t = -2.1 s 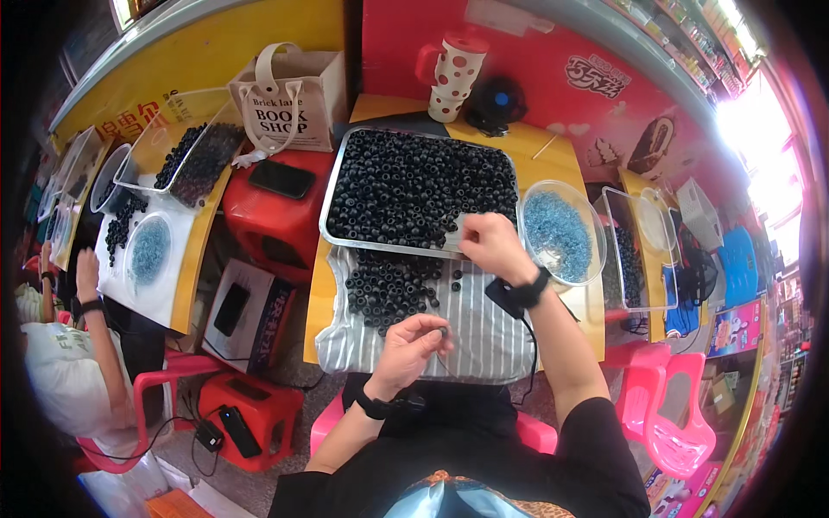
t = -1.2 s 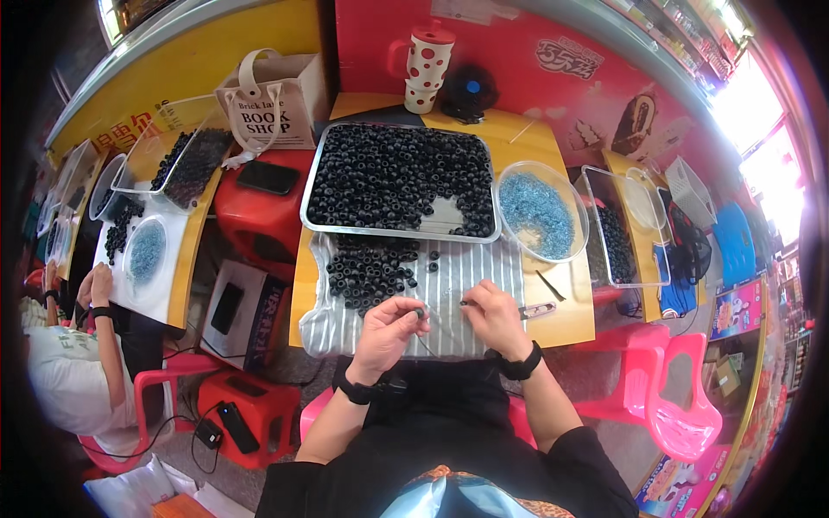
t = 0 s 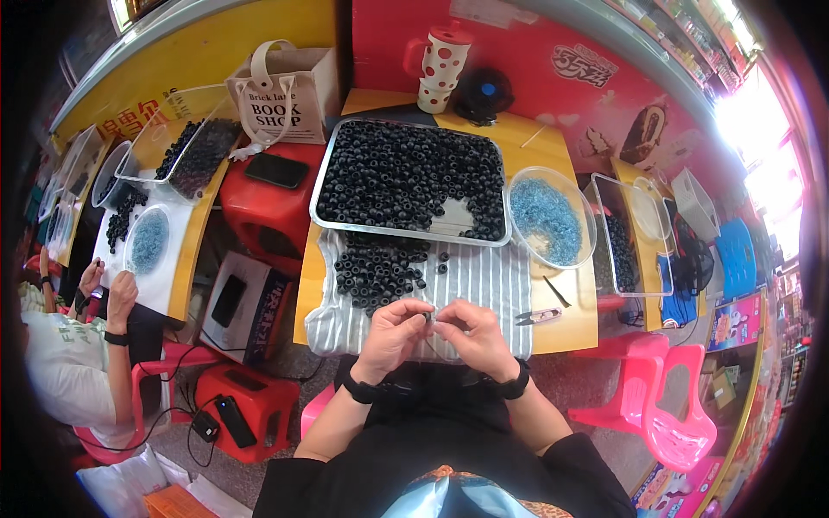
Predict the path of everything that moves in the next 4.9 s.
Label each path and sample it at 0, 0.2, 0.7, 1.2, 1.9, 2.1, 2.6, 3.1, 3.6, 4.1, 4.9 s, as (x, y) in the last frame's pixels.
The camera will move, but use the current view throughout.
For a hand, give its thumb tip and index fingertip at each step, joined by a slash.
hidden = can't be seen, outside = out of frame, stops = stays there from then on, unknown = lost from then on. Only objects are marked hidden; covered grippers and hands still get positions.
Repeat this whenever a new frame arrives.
black ring bead: (427, 317) (426, 320) (428, 320) (442, 322) (443, 331) (442, 329) (438, 323) (436, 322) (438, 321) (442, 323) (443, 336)
left hand: (421, 318)/(427, 308) (419, 322)/(423, 311) (424, 325)/(425, 312) (434, 324)/(434, 316) (434, 334)/(442, 323) (430, 331)/(440, 321) (429, 325)/(439, 313) (429, 324)/(437, 314) (429, 324)/(438, 314) (431, 327)/(439, 314) (438, 335)/(441, 298)
right hand: (439, 326)/(442, 322) (435, 330)/(439, 327) (438, 327)/(440, 324) (443, 335)/(447, 332) (446, 342)/(453, 337) (446, 337)/(455, 334) (485, 315)/(486, 309) (468, 323)/(469, 316) (461, 334)/(465, 330) (447, 332)/(450, 326) (444, 346)/(438, 326)

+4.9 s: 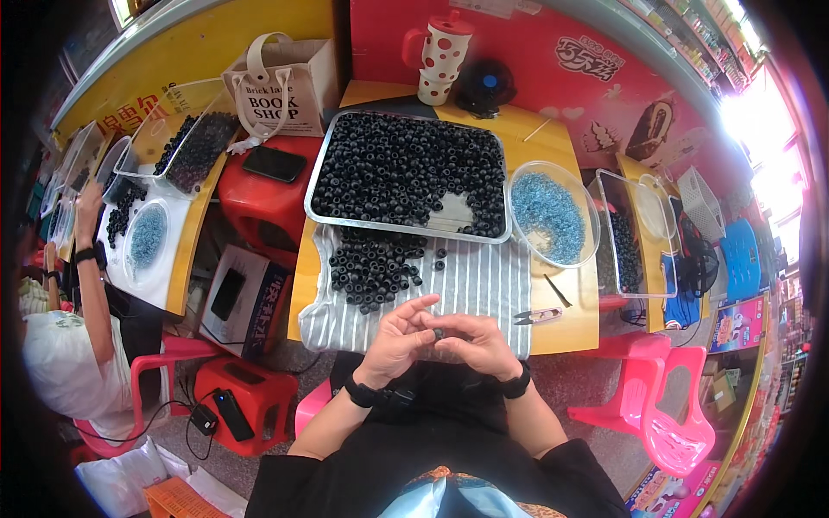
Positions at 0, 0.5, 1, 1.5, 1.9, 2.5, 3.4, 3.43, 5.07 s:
left hand: (433, 333)/(437, 296) (430, 327)/(438, 304) (430, 323)/(445, 305) (432, 326)/(446, 309) (453, 336)/(460, 315) (424, 295)/(429, 264) (443, 324)/(448, 303) stops
right hand: (438, 344)/(433, 325) (436, 335)/(434, 323) (568, 268)/(573, 255) (483, 224)/(485, 218) (489, 211)/(485, 203) (450, 217)/(456, 206) (435, 233)/(445, 231) (436, 233)/(445, 231) (467, 306)/(466, 283)

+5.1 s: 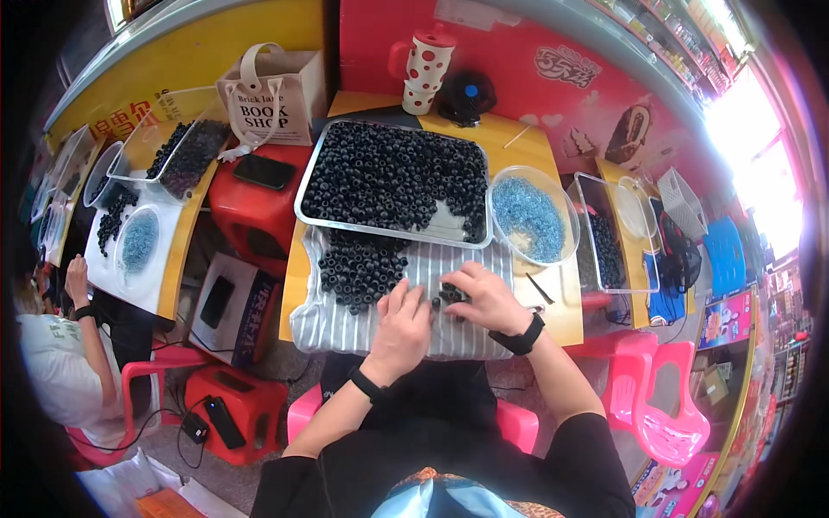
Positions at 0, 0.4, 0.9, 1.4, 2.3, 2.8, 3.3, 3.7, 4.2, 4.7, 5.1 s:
black ring bead: hidden (436, 314) (432, 315) (429, 314) (430, 313) (461, 306) (470, 293) (472, 287) (456, 309) (440, 333) (438, 350)
thin threading wire: hidden hidden hidden hidden hidden hidden hidden hidden (443, 337) (422, 312) hidden
left hand: (428, 320)/(429, 304) (424, 321)/(427, 306) (429, 322)/(434, 310) (429, 321)/(428, 312) (431, 321)/(433, 310) (465, 309)/(470, 298) (463, 295)/(465, 291) (468, 288)/(472, 283) (427, 307)/(435, 300) (433, 334)/(441, 324) (433, 351)/(441, 344)
right hand: (454, 306)/(452, 283) (470, 344)/(477, 336) (456, 326)/(459, 318) (524, 239)/(520, 234) (491, 294)/(490, 291) (475, 305)/(473, 300) (478, 297)/(479, 294) (476, 288)/(475, 286) (471, 369)/(471, 367) (462, 345)/(464, 340) (447, 355)/(448, 352)

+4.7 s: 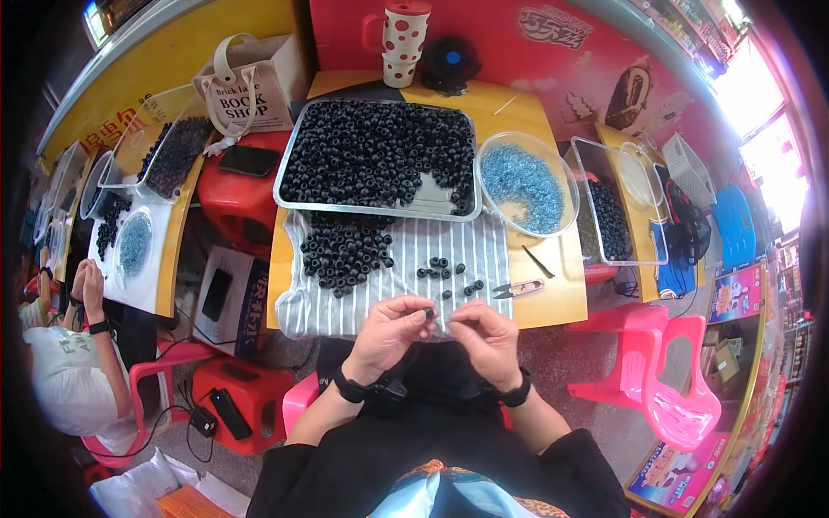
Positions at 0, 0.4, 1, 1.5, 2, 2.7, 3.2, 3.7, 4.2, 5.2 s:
black ring bead: (429, 313) (427, 332) (412, 304) (413, 303) (420, 307) (416, 324) hidden hidden hidden hidden
black ring bead: hidden hidden hidden hidden (421, 273) (421, 273) (421, 273) (420, 275) (397, 281) (419, 319)
left hand: (421, 315)/(430, 303) (422, 333)/(431, 325) (404, 307)/(415, 294) (405, 305)/(414, 294) (409, 309)/(419, 297) (411, 325)/(424, 291) (417, 319)/(433, 295) (417, 286)/(419, 270) (403, 284)/(402, 278) (419, 320)/(425, 312)
right hand: (453, 325)/(454, 321) (436, 337)/(437, 334) (467, 301)/(468, 297) (452, 278)/(450, 274) (422, 316)/(430, 310) (416, 339)/(411, 319) (455, 318)/(460, 305) (509, 277)/(513, 267) (431, 292)/(430, 286) (426, 320)/(432, 318)

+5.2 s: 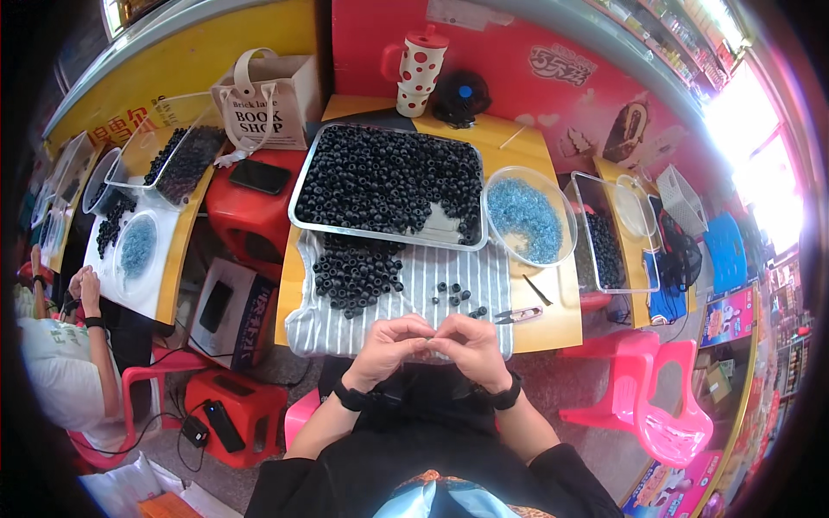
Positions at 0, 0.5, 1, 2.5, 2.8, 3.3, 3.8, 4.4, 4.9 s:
black ring bead: (429, 341) (417, 318) (418, 317) hidden hidden hidden hidden hidden hidden
black ring bead: hidden hidden hidden (473, 314) (472, 315) (438, 336) (432, 327) stops
left hand: (426, 342)/(431, 335) (411, 321)/(419, 308) (412, 319)/(420, 307) (419, 326)/(434, 308) (419, 326)/(432, 313) (437, 337)/(440, 324) (421, 325)/(434, 320) (425, 325)/(436, 319) unknown
right hand: (433, 342)/(438, 341) (441, 305)/(444, 301) (432, 330)/(434, 324) (611, 255)/(622, 241) (478, 324)/(478, 310) (446, 342)/(449, 339) (437, 331)/(441, 326) (476, 228)/(469, 228) (469, 229)/(465, 227)

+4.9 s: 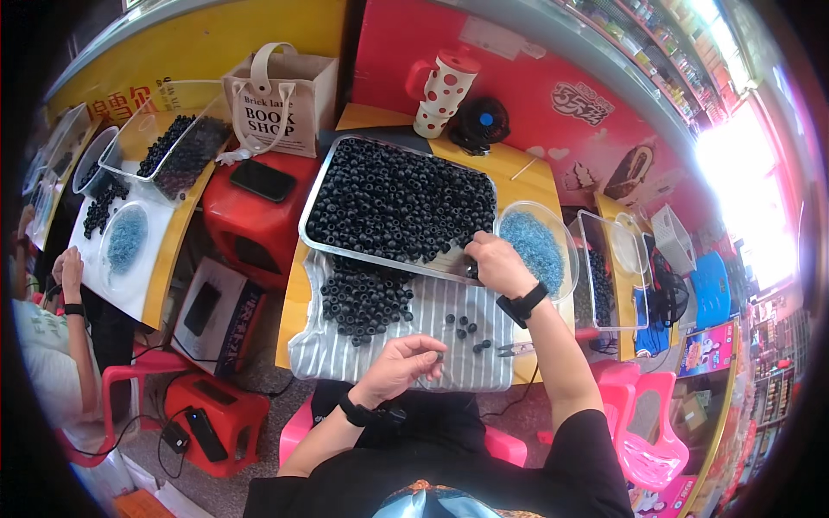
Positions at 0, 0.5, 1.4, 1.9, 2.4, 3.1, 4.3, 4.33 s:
right hand: (477, 260)/(473, 258) (439, 263)/(453, 268) (500, 315)/(501, 311) (488, 327)/(489, 321) (524, 282)/(523, 274) (519, 284)/(514, 281) (470, 348)/(466, 344) (470, 348)/(467, 344)

